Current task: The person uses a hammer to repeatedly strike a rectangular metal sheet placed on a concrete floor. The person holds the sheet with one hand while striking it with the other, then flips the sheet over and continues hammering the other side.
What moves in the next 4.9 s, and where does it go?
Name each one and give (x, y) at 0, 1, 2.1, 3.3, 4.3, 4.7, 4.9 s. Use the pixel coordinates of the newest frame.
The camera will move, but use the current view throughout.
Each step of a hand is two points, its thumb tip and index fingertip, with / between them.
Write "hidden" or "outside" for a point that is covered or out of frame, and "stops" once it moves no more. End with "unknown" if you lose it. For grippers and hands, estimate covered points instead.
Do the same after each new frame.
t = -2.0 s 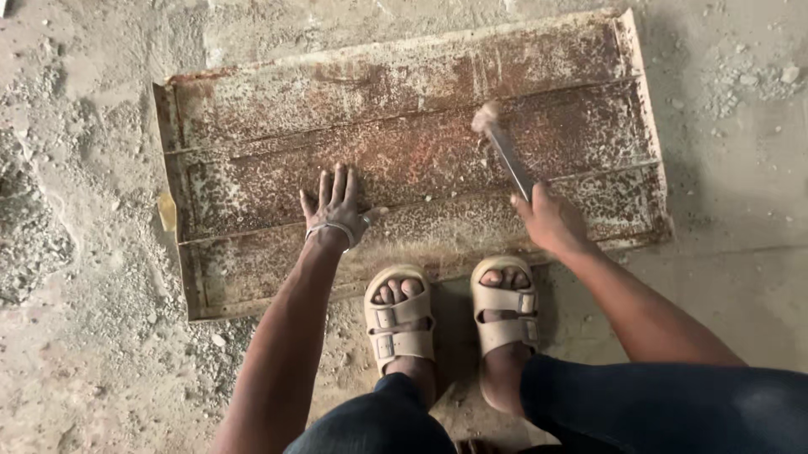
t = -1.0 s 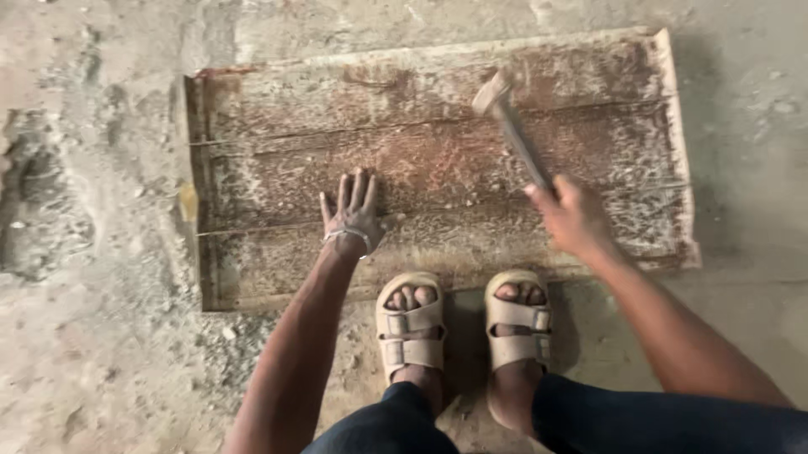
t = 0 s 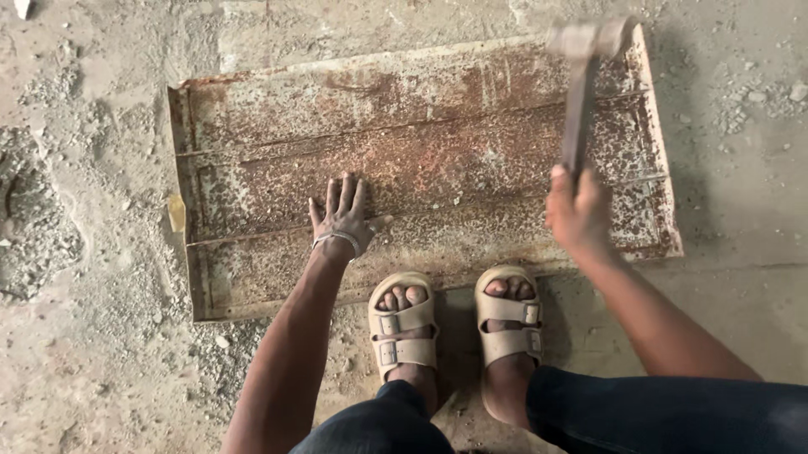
metal-handled hammer: (579, 103) (494, 156) (486, 63) (439, 132) (454, 41) (450, 180) (471, 76)
left hand: (394, 214)/(363, 177) (395, 217)/(366, 178) (393, 223)/(344, 170) (384, 217)/(346, 173) (380, 230)/(345, 179) stops
right hand: (559, 172)/(559, 182) (503, 198)/(515, 214) (492, 144)/(490, 153) (454, 177)/(475, 190) (452, 111)/(458, 122) (473, 216)/(495, 223) (492, 146)/(500, 159)

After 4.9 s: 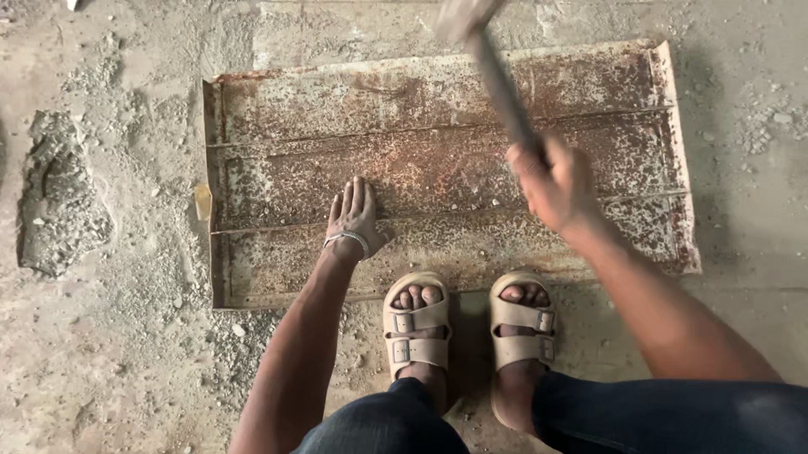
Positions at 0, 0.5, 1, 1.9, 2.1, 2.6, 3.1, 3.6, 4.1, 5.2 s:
metal-handled hammer: (500, 83) (500, 151) (545, 74) (534, 147) (563, 131) (558, 140) (642, 65) (546, 122) (573, 139) (734, 68)
right hand: (517, 152)/(523, 166) (508, 193)/(518, 208) (529, 136)/(528, 155) (529, 181)/(547, 186) (561, 181)/(563, 182) (558, 182)/(568, 194) (608, 137)/(604, 148) (566, 173)/(581, 186) (569, 183)/(582, 203) (692, 150)/(680, 164)

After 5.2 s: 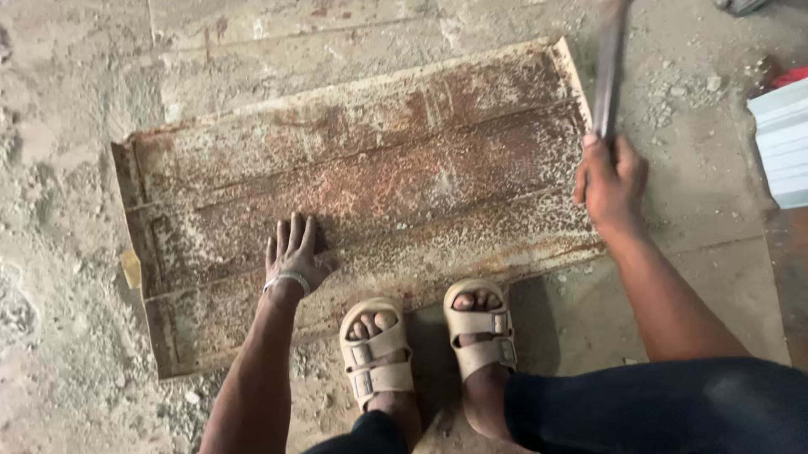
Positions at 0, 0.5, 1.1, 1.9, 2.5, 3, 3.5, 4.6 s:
metal-handled hammer: (610, 63) (522, 160) (470, 170) (435, 194) (404, 178) (389, 198) (223, 140) (256, 218)
left hand: (344, 265)/(313, 215) (338, 261)/(306, 211) (342, 260)/(313, 212) (341, 267)/(313, 218) (348, 269)/(311, 219) (391, 229)/(385, 228) (274, 193)/(264, 203) (263, 248)/(254, 264)
right hand: (592, 142)/(586, 156) (531, 199)/(536, 214) (487, 205)/(502, 216) (456, 227)/(474, 231) (426, 209)/(446, 219) (403, 249)/(401, 231) (438, 250)/(437, 205) (439, 250)/(435, 204)

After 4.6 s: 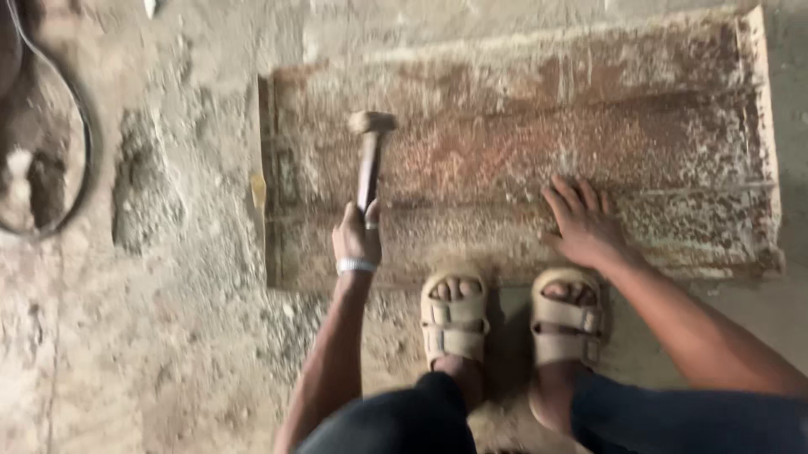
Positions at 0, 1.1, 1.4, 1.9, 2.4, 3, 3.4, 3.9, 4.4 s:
metal-handled hammer: (369, 164) (332, 163) (274, 128) (277, 165) (295, 186) (300, 175) (232, 135) (238, 155) (262, 172)
left hand: (370, 193)/(358, 207) (337, 188)/(326, 203) (305, 171)/(306, 187) (293, 196)/(294, 220) (304, 214)/(294, 230) (306, 203)/(294, 218) (260, 176)/(264, 186) (259, 190)/(255, 201) (282, 206)/(274, 217)

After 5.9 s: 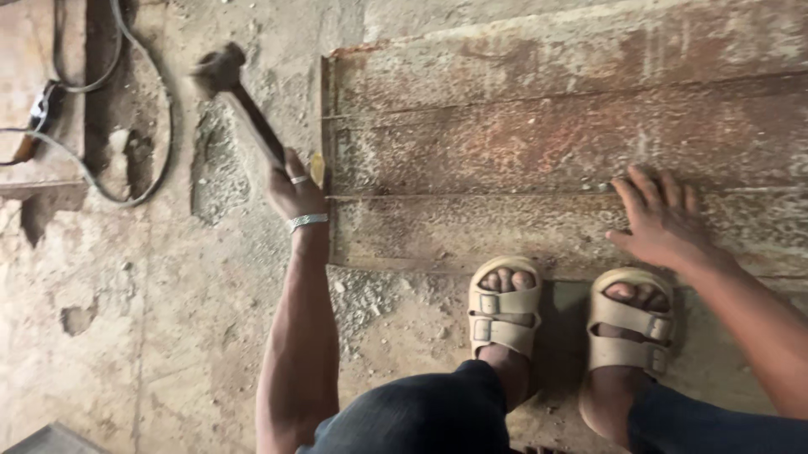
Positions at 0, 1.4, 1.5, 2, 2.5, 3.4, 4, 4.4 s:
metal-handled hammer: (252, 116) (369, 170) (366, 162) (414, 110) (404, 58) (469, 123) (480, 68) (525, 118)
left hand: (291, 155)/(297, 168) (374, 197)/(362, 216) (375, 191)/(362, 210) (415, 147)/(403, 160) (430, 104)/(426, 121) (468, 154)/(450, 170) (479, 129)/(464, 136) (541, 164)/(540, 170)
right hand: (605, 235)/(617, 177) (611, 183)/(628, 126) (612, 193)/(626, 143) (607, 211)/(626, 156) (609, 220)/(625, 160) (611, 227)/(631, 165) (614, 229)/(630, 171) (572, 189)/(566, 182)

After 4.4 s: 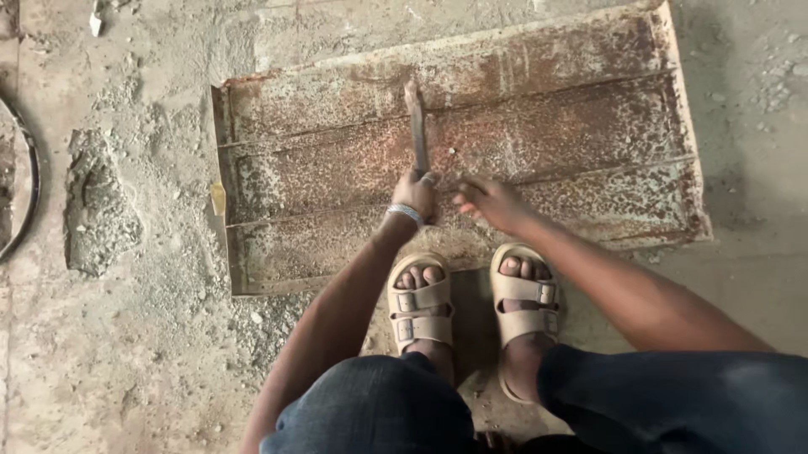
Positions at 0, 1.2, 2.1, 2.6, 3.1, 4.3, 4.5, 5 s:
metal-handled hammer: (418, 132) (479, 125) (550, 94) (570, 121) (691, 28) (743, 26) (625, 120) outside
left hand: (438, 170)/(439, 176) (418, 217)/(406, 181) (424, 214)/(403, 175) (425, 220)/(407, 182) (421, 214)/(404, 178) (423, 219)/(406, 179) (422, 218)/(407, 177) (412, 220)/(406, 182)
right hand: (463, 187)/(459, 183) (483, 152)/(500, 151) (564, 135)/(584, 153) (572, 155)/(588, 167) (643, 88)/(638, 92) (686, 94)/(666, 116) (628, 143)/(632, 169) (764, 63)/(739, 85)

